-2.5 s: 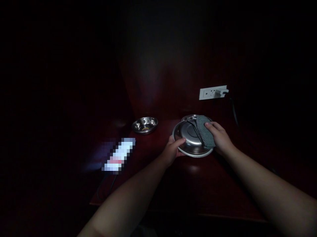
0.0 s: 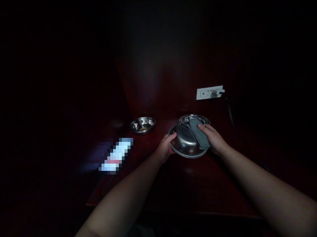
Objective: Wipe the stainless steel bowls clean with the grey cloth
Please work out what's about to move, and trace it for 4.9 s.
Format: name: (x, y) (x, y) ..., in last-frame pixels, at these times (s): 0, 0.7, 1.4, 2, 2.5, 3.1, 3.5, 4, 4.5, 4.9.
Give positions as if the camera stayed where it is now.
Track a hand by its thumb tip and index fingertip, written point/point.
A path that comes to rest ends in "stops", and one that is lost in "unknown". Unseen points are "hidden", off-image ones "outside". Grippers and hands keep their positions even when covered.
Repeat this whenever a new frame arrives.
right hand: (198, 125)/(198, 128) (196, 127)/(198, 130) (199, 124)/(200, 128) (198, 125)/(200, 128) (198, 125)/(200, 128) (198, 125)/(199, 129) (198, 126)/(199, 129) (198, 127)/(198, 130) (198, 127)/(197, 129) (204, 121)/(205, 125)

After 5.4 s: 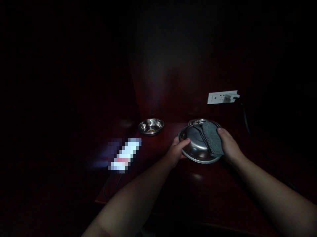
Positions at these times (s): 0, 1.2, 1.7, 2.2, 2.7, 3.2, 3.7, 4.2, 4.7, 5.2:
large stainless steel bowl: (201, 142) (200, 152) (200, 143) (199, 145) (198, 151) (196, 149) (195, 149) (198, 148) (201, 143) (202, 147)
grey cloth: (212, 138) (211, 143) (213, 137) (211, 139) (210, 143) (207, 143) (205, 143) (209, 140) (213, 136) (215, 138)
left hand: (189, 139)/(187, 136) (185, 136)/(189, 138) (177, 133)/(186, 135) (185, 138)/(188, 136) (181, 134)/(190, 137) (180, 135)/(185, 136) (180, 135)/(183, 136) (186, 137)/(186, 135) (204, 166)/(184, 128) (201, 167)/(189, 128)
right hand: (219, 128)/(212, 131) (211, 130)/(208, 133) (217, 126)/(214, 130) (213, 129)/(211, 132) (210, 131)/(206, 132) (206, 134)/(201, 134) (204, 135)/(199, 133) (206, 133)/(203, 133) (211, 130)/(208, 128) (211, 132)/(207, 130)

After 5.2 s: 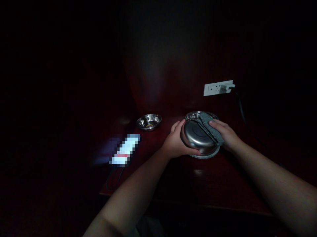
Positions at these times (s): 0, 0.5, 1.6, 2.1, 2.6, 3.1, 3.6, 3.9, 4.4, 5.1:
large stainless steel bowl: (199, 138) (202, 143) (193, 131) (195, 136) (197, 140) (197, 137) (197, 134) (197, 137) (198, 140) (199, 141)
left hand: (198, 156)/(186, 120) (197, 161)/(189, 122) (185, 129)/(180, 125) (184, 129)/(183, 127) (184, 128)/(185, 129) (175, 123)/(185, 126) (185, 130)/(184, 128) (184, 129)/(185, 128) (185, 129)/(186, 130) (186, 130)/(187, 131)

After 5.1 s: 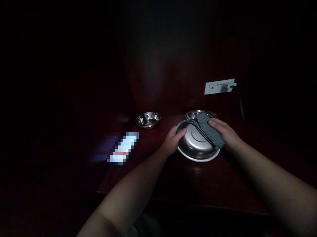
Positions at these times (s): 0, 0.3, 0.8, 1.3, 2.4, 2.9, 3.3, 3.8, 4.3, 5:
large stainless steel bowl: (198, 140) (198, 141) (198, 141) (198, 141) (199, 132) (197, 131) (198, 134) (197, 138) stops
grey cloth: (210, 130) (210, 130) (210, 130) (210, 130) (215, 124) (210, 128) (210, 128) (210, 131) stops
left hand: (185, 130)/(186, 130) (186, 130)/(186, 130) (186, 130)/(186, 130) (186, 130)/(186, 130) (180, 125)/(188, 126) (186, 130)/(184, 125) (184, 128)/(186, 126) stops
right hand: (207, 122)/(205, 122) (208, 122)/(205, 122) (207, 122)/(205, 123) (207, 122)/(205, 122) (215, 117)/(213, 118) (210, 120)/(208, 121) (210, 120)/(208, 121) stops

